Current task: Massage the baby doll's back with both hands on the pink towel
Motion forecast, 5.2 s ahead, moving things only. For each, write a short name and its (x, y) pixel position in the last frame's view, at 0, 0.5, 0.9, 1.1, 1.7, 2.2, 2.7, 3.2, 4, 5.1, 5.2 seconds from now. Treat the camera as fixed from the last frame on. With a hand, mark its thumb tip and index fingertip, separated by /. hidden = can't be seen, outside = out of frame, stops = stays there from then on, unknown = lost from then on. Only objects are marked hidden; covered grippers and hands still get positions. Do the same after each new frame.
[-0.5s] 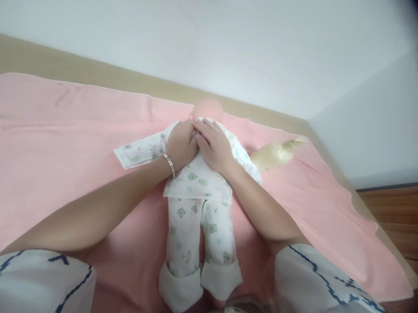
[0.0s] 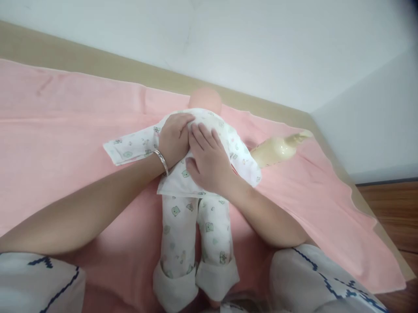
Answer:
left hand: (188, 124)/(196, 121) (185, 126)/(195, 122) (185, 127)/(196, 120) (185, 127)/(195, 121) (195, 121)/(192, 112) (194, 126)/(194, 122) (199, 133)/(200, 121) (206, 142)/(203, 124) (197, 125)/(196, 117) stops
right hand: (190, 156)/(187, 132) (186, 159)/(189, 133) (203, 136)/(192, 122) (202, 138)/(202, 119) (201, 134)/(201, 114) (205, 131)/(212, 124) (207, 141)/(214, 130) (210, 127)/(210, 122) (199, 140)/(200, 121) (200, 137)/(202, 119) (200, 138)/(202, 119)

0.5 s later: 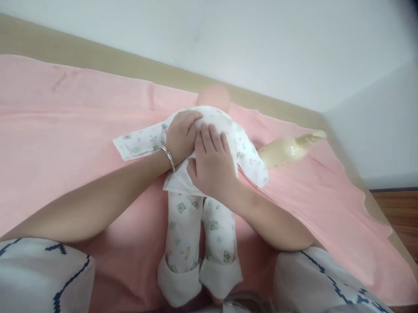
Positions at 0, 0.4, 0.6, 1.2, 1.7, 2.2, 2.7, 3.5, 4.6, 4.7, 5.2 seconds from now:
left hand: (192, 124)/(202, 120) (192, 124)/(203, 118) (192, 124)/(202, 119) (202, 119)/(199, 110) (201, 124)/(201, 120) (206, 131)/(207, 119) (212, 140)/(210, 122) (204, 122)/(203, 115) stops
right hand: (192, 157)/(196, 130) (210, 134)/(199, 119) (208, 136)/(209, 117) (208, 132)/(208, 112) (212, 129)/(218, 122) (214, 139)/(221, 129) (217, 125)/(217, 120) (206, 138)/(206, 119) stops

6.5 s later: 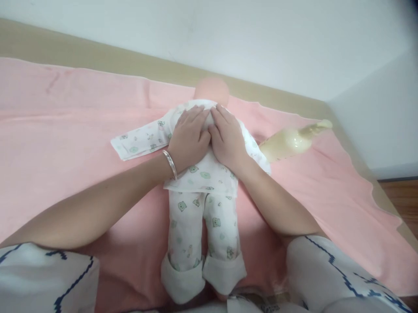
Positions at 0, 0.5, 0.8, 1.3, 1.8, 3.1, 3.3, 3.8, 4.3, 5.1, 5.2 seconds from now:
left hand: (204, 131)/(211, 112) (201, 124)/(201, 110) (206, 128)/(209, 113) (203, 127)/(202, 107) (203, 124)/(206, 112) (201, 136)/(209, 114) (201, 136)/(209, 115) (203, 136)/(209, 115) (203, 136)/(209, 115) (199, 128)/(202, 112) (200, 128)/(203, 112)
right hand: (213, 126)/(210, 109) (206, 137)/(202, 120) (213, 127)/(207, 109) (205, 142)/(207, 123) (212, 130)/(200, 114) (214, 129)/(207, 112) stops

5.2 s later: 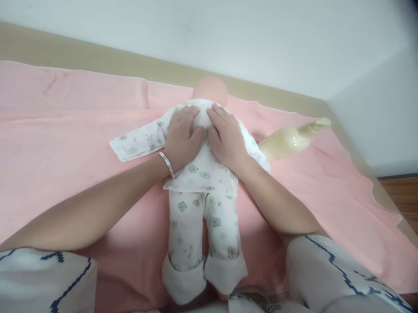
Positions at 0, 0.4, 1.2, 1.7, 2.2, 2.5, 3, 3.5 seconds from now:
right hand: (212, 129)/(205, 112) (211, 129)/(204, 112) (212, 129)/(205, 112) (204, 138)/(203, 119) (206, 133)/(201, 112) (206, 134)/(201, 113) (213, 133)/(206, 109) (206, 132)/(203, 111)

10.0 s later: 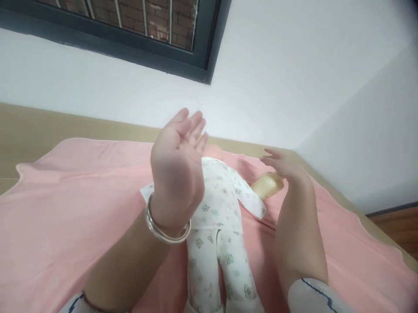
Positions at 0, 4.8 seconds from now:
left hand: (187, 124)/(181, 110) (204, 149)/(212, 154)
right hand: (262, 158)/(266, 150) (210, 170)/(200, 160)

